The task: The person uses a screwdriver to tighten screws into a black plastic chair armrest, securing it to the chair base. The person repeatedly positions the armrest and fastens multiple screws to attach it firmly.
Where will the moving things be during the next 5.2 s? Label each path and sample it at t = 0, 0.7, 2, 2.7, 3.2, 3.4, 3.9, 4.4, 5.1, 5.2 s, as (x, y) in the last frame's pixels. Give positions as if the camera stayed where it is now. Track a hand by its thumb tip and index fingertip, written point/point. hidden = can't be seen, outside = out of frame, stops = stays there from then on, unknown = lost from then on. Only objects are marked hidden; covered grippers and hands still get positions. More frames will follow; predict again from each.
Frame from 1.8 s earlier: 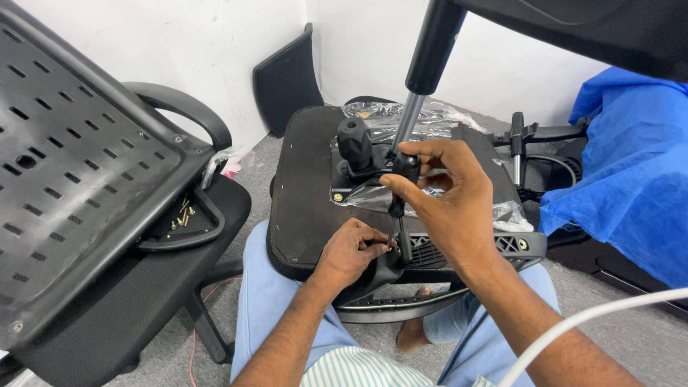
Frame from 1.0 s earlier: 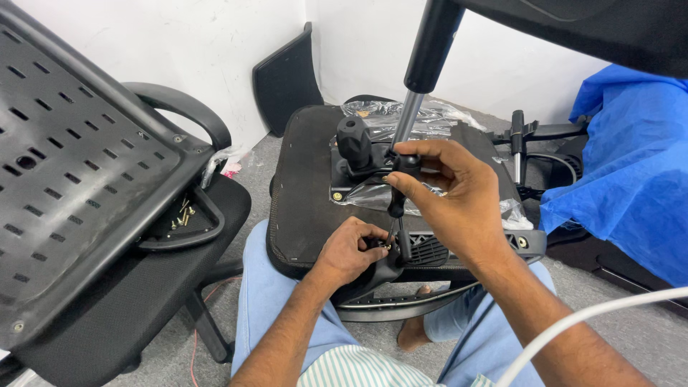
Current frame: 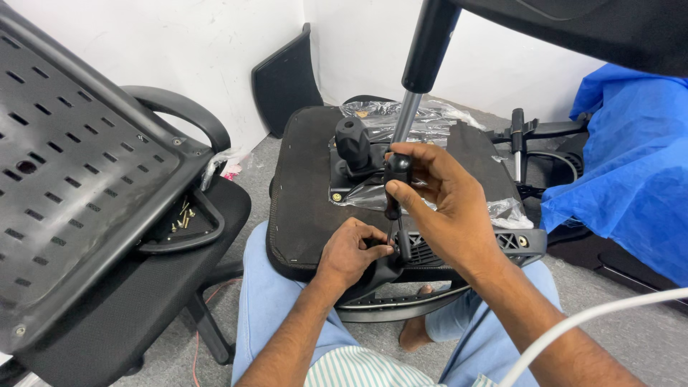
left hand: (393, 252)/(388, 245) (393, 252)/(388, 245) (390, 255)/(387, 245) (390, 256)/(387, 243) (394, 267)/(384, 228) (394, 270)/(385, 232) (394, 269)/(385, 232) (393, 267)/(387, 233) (390, 268)/(386, 241) (391, 269)/(385, 242)
right hand: (390, 189)/(394, 147) (391, 188)/(388, 143) (378, 185)/(395, 144) (376, 184)/(391, 150) (378, 192)/(388, 156) (387, 183)/(398, 151) (384, 193)/(404, 153) (389, 189)/(399, 147) (395, 189)/(398, 148) (386, 196)/(398, 156)

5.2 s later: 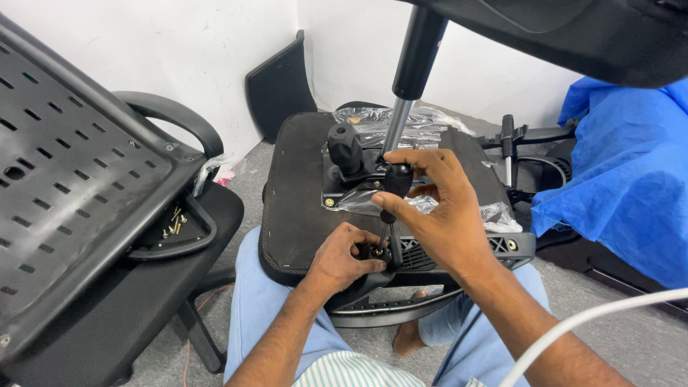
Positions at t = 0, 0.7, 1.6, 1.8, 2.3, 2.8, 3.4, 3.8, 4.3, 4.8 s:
left hand: (386, 272)/(381, 245) (379, 255)/(383, 247) (379, 257)/(381, 249) stops

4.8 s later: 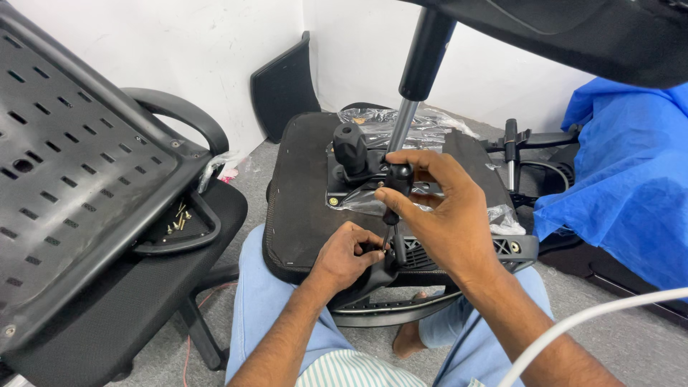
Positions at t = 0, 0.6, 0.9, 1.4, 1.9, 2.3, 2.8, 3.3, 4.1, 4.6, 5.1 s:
right hand: (380, 196)/(391, 162) (390, 194)/(387, 158) (380, 195)/(388, 159) (395, 195)/(395, 155) (379, 198)/(397, 165) (397, 196)/(392, 155) (394, 187)/(395, 148) (391, 188)/(390, 151) (390, 204)/(388, 168) (388, 206)/(394, 171) (399, 199)/(402, 161)

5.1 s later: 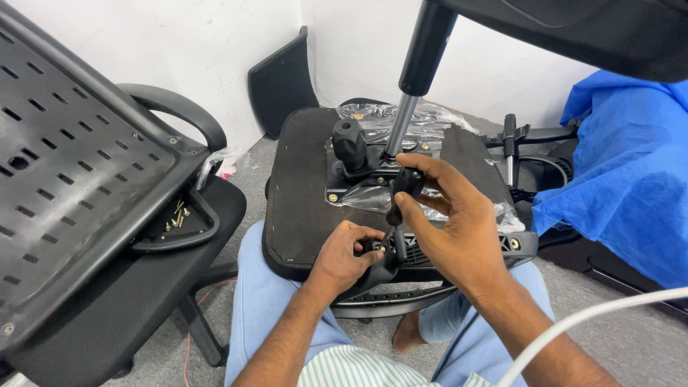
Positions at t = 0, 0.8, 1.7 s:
black plastic armrest: (371, 276) (379, 272) (384, 268)
left hand: (382, 256)/(383, 237) (399, 284)/(362, 238) (402, 281)/(373, 237)
right hand: (399, 199)/(402, 161) (405, 195)/(408, 157) (413, 192)/(415, 151)

